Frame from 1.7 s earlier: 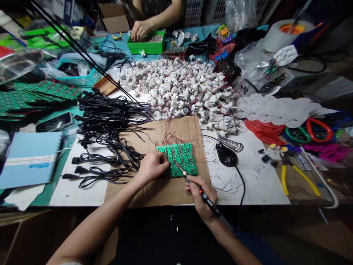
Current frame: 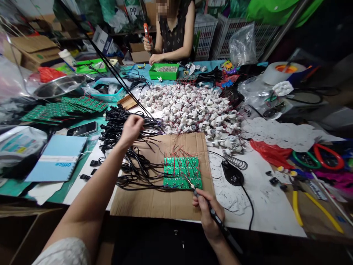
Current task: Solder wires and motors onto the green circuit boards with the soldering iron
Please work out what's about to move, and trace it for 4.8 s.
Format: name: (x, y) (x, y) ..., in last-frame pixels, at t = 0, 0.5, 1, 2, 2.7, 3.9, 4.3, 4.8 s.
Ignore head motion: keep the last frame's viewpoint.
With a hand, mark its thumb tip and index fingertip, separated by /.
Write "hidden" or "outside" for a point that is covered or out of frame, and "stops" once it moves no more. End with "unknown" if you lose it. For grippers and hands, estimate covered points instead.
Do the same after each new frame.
black soldering iron: (211, 211) (215, 209) (210, 199) (203, 200) (199, 202) (199, 200) (197, 200) (205, 202)
left hand: (141, 117)/(141, 120) (173, 165)/(176, 167) (168, 165)/(176, 165) (172, 167)/(177, 166) stops
right hand: (201, 195)/(195, 190) (204, 193)/(199, 188) (198, 184)/(192, 180) (192, 186)/(187, 180) (189, 187)/(185, 181) (189, 184)/(185, 178) (188, 184)/(183, 179) (195, 184)/(192, 178)

